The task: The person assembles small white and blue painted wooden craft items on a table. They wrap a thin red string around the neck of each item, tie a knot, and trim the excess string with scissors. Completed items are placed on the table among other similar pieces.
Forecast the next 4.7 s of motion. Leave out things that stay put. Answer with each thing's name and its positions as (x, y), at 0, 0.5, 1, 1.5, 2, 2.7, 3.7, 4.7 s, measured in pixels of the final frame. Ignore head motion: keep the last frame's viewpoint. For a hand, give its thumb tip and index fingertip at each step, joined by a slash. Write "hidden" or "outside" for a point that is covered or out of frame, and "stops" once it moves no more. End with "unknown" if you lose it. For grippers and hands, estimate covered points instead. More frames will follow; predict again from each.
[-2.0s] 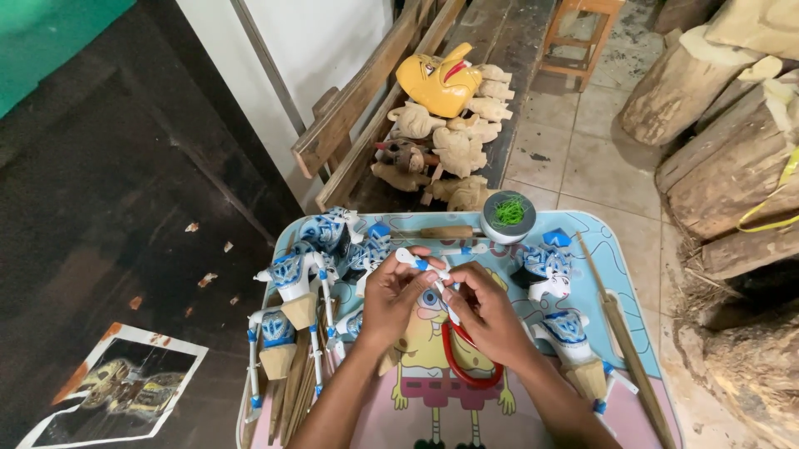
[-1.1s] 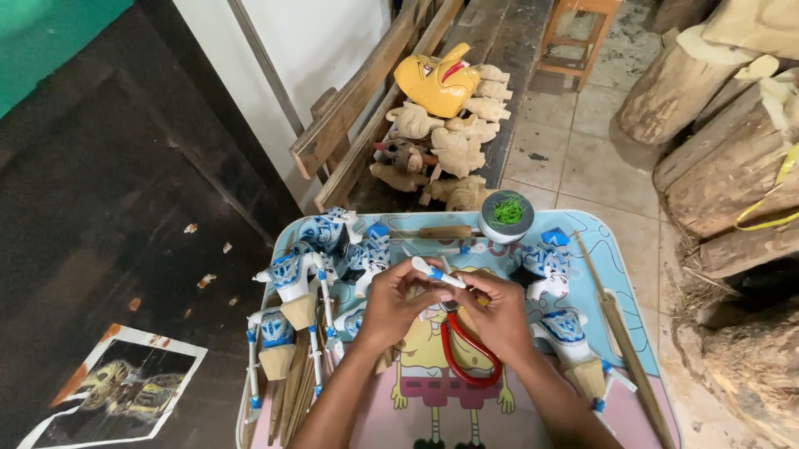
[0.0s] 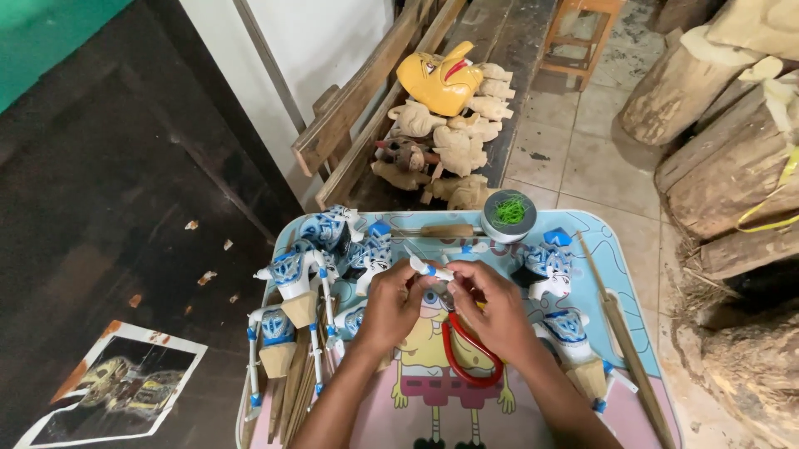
white and blue jointed wooden puppet arm with string: (436, 272) (441, 268) (443, 274) (445, 278) (449, 281) (453, 286) (448, 309) (435, 309)
left hand: (427, 276)/(435, 272) (437, 281)/(438, 279) (443, 275)/(445, 278) (439, 273)/(445, 272) (446, 280)/(452, 279) (443, 293)/(456, 281) (434, 288)/(448, 282) (433, 281)/(444, 283)
right hand: (454, 287)/(449, 272) (452, 284)/(445, 279) (451, 285)/(448, 271) (448, 285)/(448, 266) (442, 285)/(440, 278) (448, 286)/(442, 281) (448, 292)/(445, 282) (442, 299)/(440, 292)

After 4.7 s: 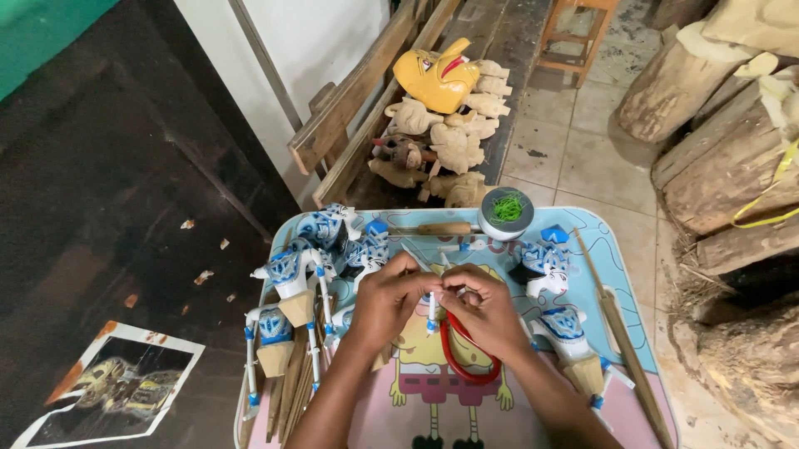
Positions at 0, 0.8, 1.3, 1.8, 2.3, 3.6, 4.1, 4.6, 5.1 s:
white and blue jointed wooden puppet arm with string: (432, 308) (442, 291) (442, 275) (442, 275) (444, 274) (439, 276) (437, 280) (437, 278) (444, 279)
left hand: (430, 279)/(441, 281) (421, 293)/(437, 292) (442, 285)/(443, 272) (444, 283)/(442, 267) (449, 283)/(443, 265) (444, 281)/(439, 268) (441, 287)/(440, 281) (439, 281)/(444, 277) (442, 280)/(448, 276)
right hand: (439, 298)/(438, 291) (461, 280)/(454, 274) (447, 288)/(443, 288) (457, 278)/(449, 279) (457, 279)/(449, 280) (457, 274)/(451, 279) (454, 281)/(448, 277) stops

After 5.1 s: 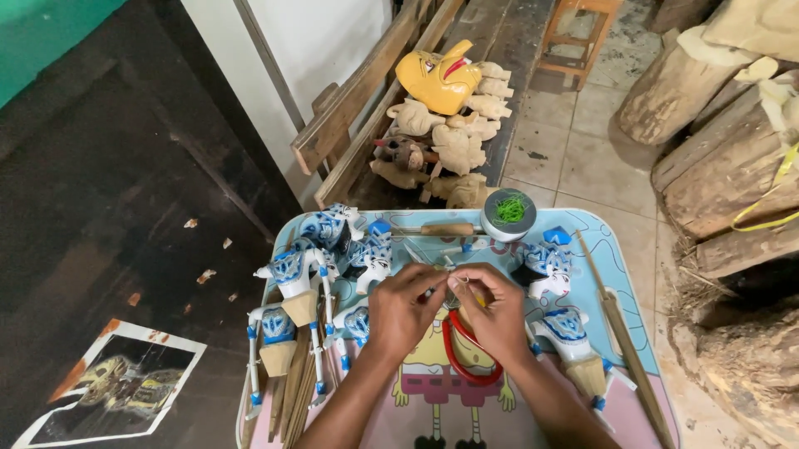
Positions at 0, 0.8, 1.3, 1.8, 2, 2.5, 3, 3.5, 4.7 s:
white and blue jointed wooden puppet arm with string: (447, 279) (451, 282) (454, 282) (455, 284) (454, 284) (452, 281) (450, 279) (458, 290) (462, 304)
left hand: (445, 281)/(451, 276) (438, 279)/(443, 278) (438, 277)/(441, 277) (439, 277)/(441, 275) (435, 277)/(438, 273) (431, 272)/(434, 272) (438, 272)/(441, 276) (446, 277)/(450, 283) (456, 296)/(460, 286)
right hand: (452, 280)/(452, 278) (504, 259)/(497, 259) (477, 271)/(476, 258) (463, 271)/(458, 273) (515, 261)/(499, 262) (464, 292)/(469, 269) (455, 277)/(448, 270) (450, 289)/(441, 270) (462, 273)/(455, 277)

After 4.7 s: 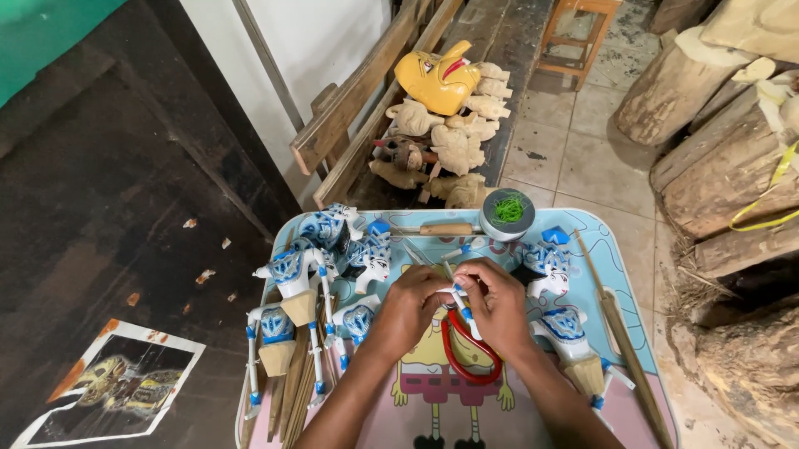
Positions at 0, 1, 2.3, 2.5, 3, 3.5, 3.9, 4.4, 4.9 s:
white and blue jointed wooden puppet arm with string: (461, 303) (457, 294) (452, 293) (452, 292) (451, 291) (453, 289) (457, 284) (444, 265) (452, 262)
left hand: (455, 295)/(459, 285) (451, 291)/(457, 287) (443, 293)/(453, 291) (443, 293)/(451, 291) (447, 288)/(449, 284) (446, 279)/(435, 288) (448, 279)/(449, 285) (454, 283)/(451, 272) (454, 287)/(457, 273)
right hand: (461, 272)/(454, 276) (461, 278)/(455, 287) (452, 284)/(451, 287) (453, 283)/(455, 290) (452, 284)/(454, 288) (454, 280)/(452, 283) (463, 273)/(459, 274) (471, 272)/(471, 269) (474, 272)/(470, 268)

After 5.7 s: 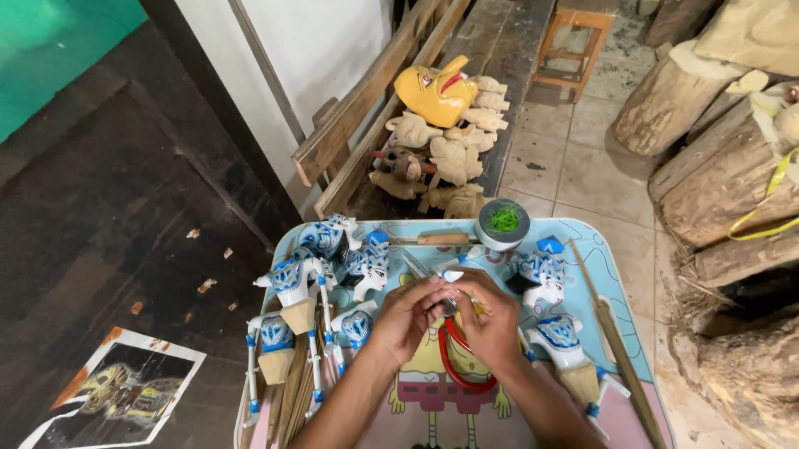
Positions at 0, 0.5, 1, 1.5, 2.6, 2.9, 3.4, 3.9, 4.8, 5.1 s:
white and blue jointed wooden puppet arm with string: (451, 278) (441, 273) (432, 266) (440, 271) (441, 277) (443, 284) (446, 283) (442, 267) (430, 271) (433, 274)
left hand: (437, 279)/(444, 280) (431, 277)/(436, 276) (437, 284)/(441, 286) (440, 291)/(444, 288) (437, 284)/(440, 284) (435, 283)/(439, 287) (439, 286)/(447, 298) (440, 288)/(448, 294) (439, 286)/(447, 290) (438, 292)/(445, 288)
right hand: (451, 285)/(444, 291) (437, 299)/(435, 289) (443, 289)/(440, 277) (446, 289)/(443, 278) (448, 280)/(446, 277) (448, 280)/(446, 277) (445, 284)/(441, 278) (438, 297)/(437, 290) (445, 290)/(444, 277) (447, 287)/(444, 281)

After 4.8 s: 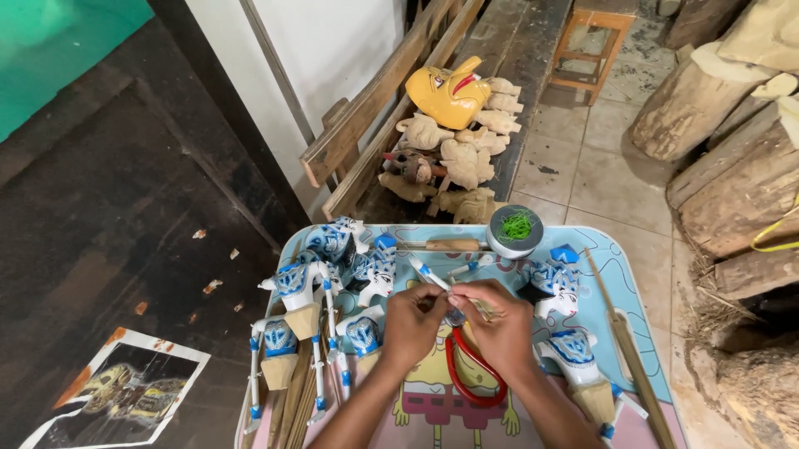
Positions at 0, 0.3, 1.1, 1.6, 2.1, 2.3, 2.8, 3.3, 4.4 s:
white and blue jointed wooden puppet arm with string: (438, 281) (441, 283) (440, 281) (442, 280) (452, 281) (452, 281) (451, 283) (449, 285) (453, 302)
left hand: (448, 296)/(456, 300) (446, 302)/(454, 298) (445, 295)/(445, 297) (449, 294)/(447, 294) (449, 289)/(447, 285) (451, 293)/(454, 291) (446, 294)/(445, 293) (444, 293)/(445, 292) (437, 290)/(438, 290)

